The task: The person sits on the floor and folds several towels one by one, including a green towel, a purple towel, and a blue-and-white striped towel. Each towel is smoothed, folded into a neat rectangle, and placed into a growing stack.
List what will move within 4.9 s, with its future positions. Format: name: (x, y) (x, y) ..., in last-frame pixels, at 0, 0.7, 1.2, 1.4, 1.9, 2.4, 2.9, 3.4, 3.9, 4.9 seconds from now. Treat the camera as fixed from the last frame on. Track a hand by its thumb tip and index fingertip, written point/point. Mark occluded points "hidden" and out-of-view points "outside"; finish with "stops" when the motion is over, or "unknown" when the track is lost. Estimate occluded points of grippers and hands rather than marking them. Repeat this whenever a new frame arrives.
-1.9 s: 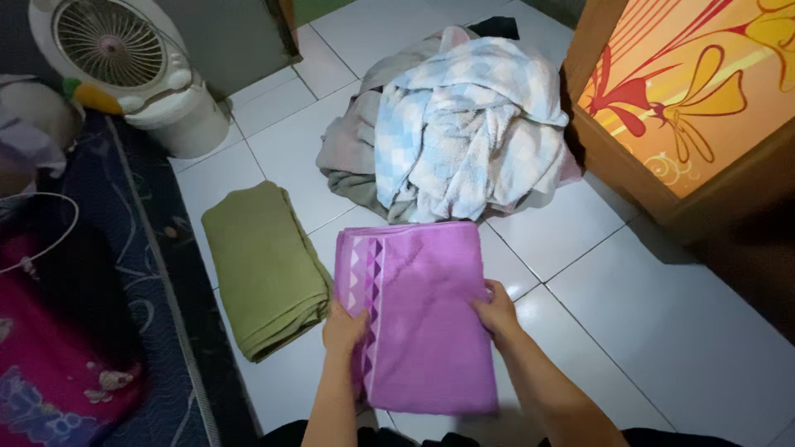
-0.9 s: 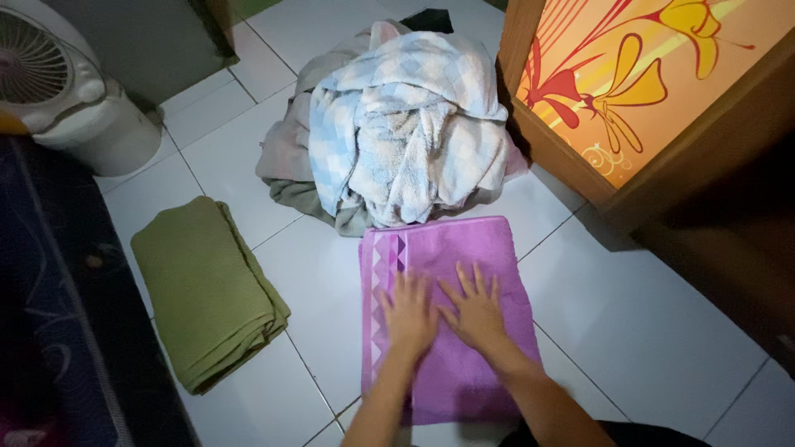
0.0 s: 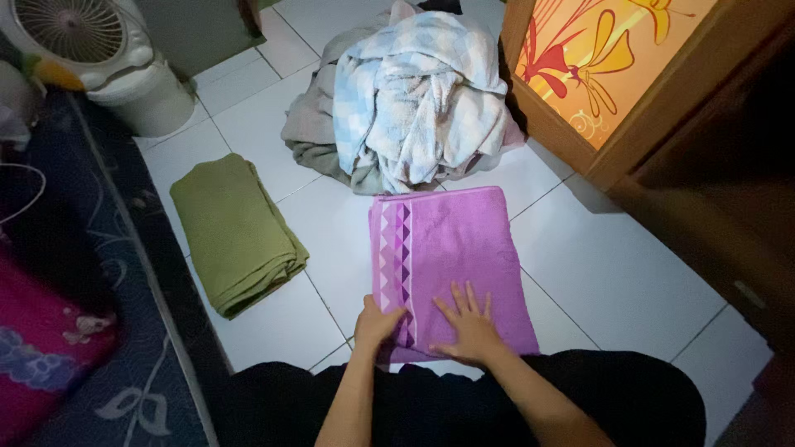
purple towel: (450, 273) (450, 273) (439, 245) (441, 232) (437, 236) (433, 252) (427, 278) (405, 261) (257, 183) (217, 218)
left hand: (401, 309)/(376, 298) (439, 351)/(446, 306) (408, 271)/(406, 263) (401, 223)/(402, 206) (430, 219)/(429, 198) (439, 223)/(428, 198) (423, 277)/(384, 260) (384, 242)/(364, 233) (211, 193)/(183, 172) (334, 210)/(315, 196)
right hand: (431, 354)/(436, 299) (468, 345)/(445, 302) (496, 281)/(489, 263) (496, 216)/(493, 198) (460, 211)/(457, 193) (456, 232)/(463, 214) (456, 274)/(474, 277) (425, 260)/(407, 270) (290, 168)/(284, 180) (342, 209)/(349, 190)

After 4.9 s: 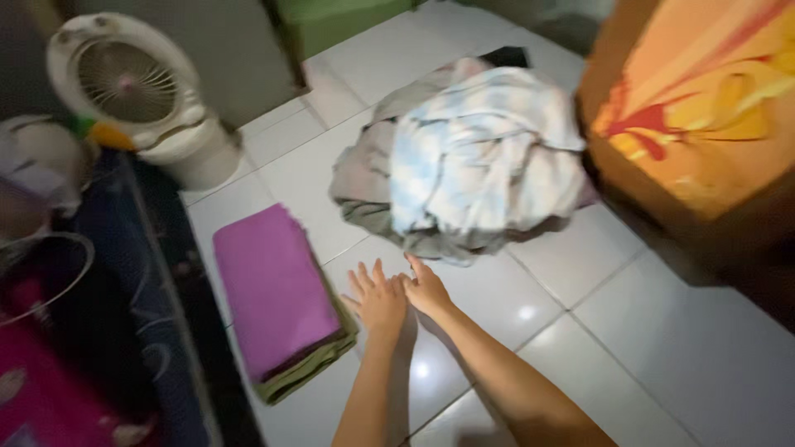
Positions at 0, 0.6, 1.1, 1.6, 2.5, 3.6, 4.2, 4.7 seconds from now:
blue-and-white striped towel: (484, 159) (496, 167) (520, 283) (525, 320) (551, 295) (503, 298) (499, 312) (523, 326)
left hand: (396, 278)/(377, 261) (505, 192)/(496, 168) (533, 331)/(527, 324) (540, 345)/(515, 295) (570, 189)/(588, 175) (474, 280)/(451, 250) (518, 324)/(534, 302) (510, 276)/(517, 266)
right hand: (404, 276)/(410, 253) (556, 270)/(557, 254) (584, 284)/(572, 284) (576, 303)/(597, 302) (550, 298)/(571, 266) (593, 322)/(599, 303) (557, 346)/(564, 331) (551, 339)/(550, 334)

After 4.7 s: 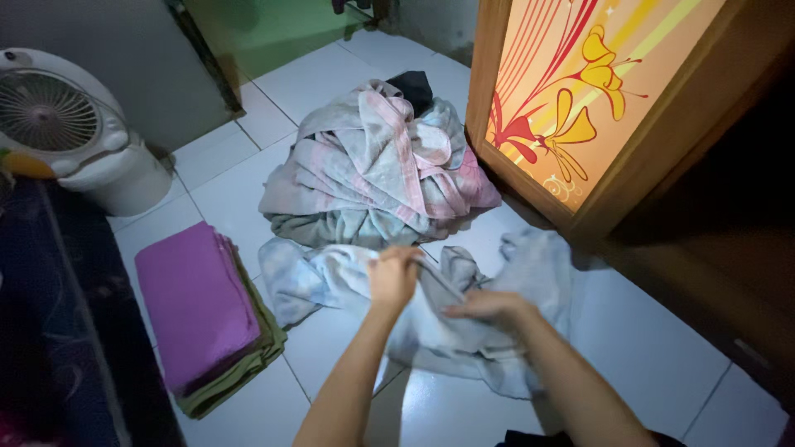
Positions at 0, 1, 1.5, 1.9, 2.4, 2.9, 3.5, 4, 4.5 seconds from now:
blue-and-white striped towel: (425, 310) (423, 325) (410, 346) (409, 344) (412, 340) (417, 328) (432, 319) (450, 268) (538, 175)
left hand: (410, 268)/(416, 259) (391, 314)/(380, 299) (316, 325)/(312, 322) (354, 315)/(347, 301) (341, 311)/(334, 288) (398, 265)/(391, 253) (429, 251)/(404, 229) (428, 299)/(413, 278) (385, 323)/(373, 312)
right hand: (450, 319)/(454, 316) (446, 296)/(437, 288) (486, 308)/(481, 302) (424, 299)/(410, 279) (400, 306)/(408, 302) (406, 271)/(406, 254) (413, 213)/(416, 202) (462, 74)/(463, 68) outside

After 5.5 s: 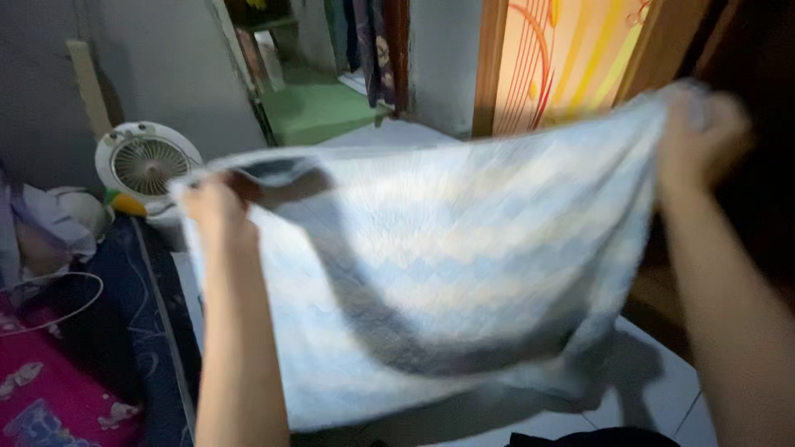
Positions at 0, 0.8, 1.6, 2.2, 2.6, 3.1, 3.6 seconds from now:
blue-and-white striped towel: (429, 267) (420, 351) (422, 359) (427, 357) (409, 323) (410, 340) (390, 338)
left hand: (221, 179)/(204, 176) (369, 309)/(350, 306) (368, 320)/(355, 282) (326, 315)/(318, 303) (334, 282)/(302, 266) (508, 419)/(503, 368) (446, 321)/(462, 325)
right hand: (671, 110)/(683, 114) (472, 290)/(473, 272) (485, 284)/(488, 277) (503, 269)/(505, 264) (475, 263)/(477, 240) (523, 355)/(534, 366) (487, 352)/(490, 337)

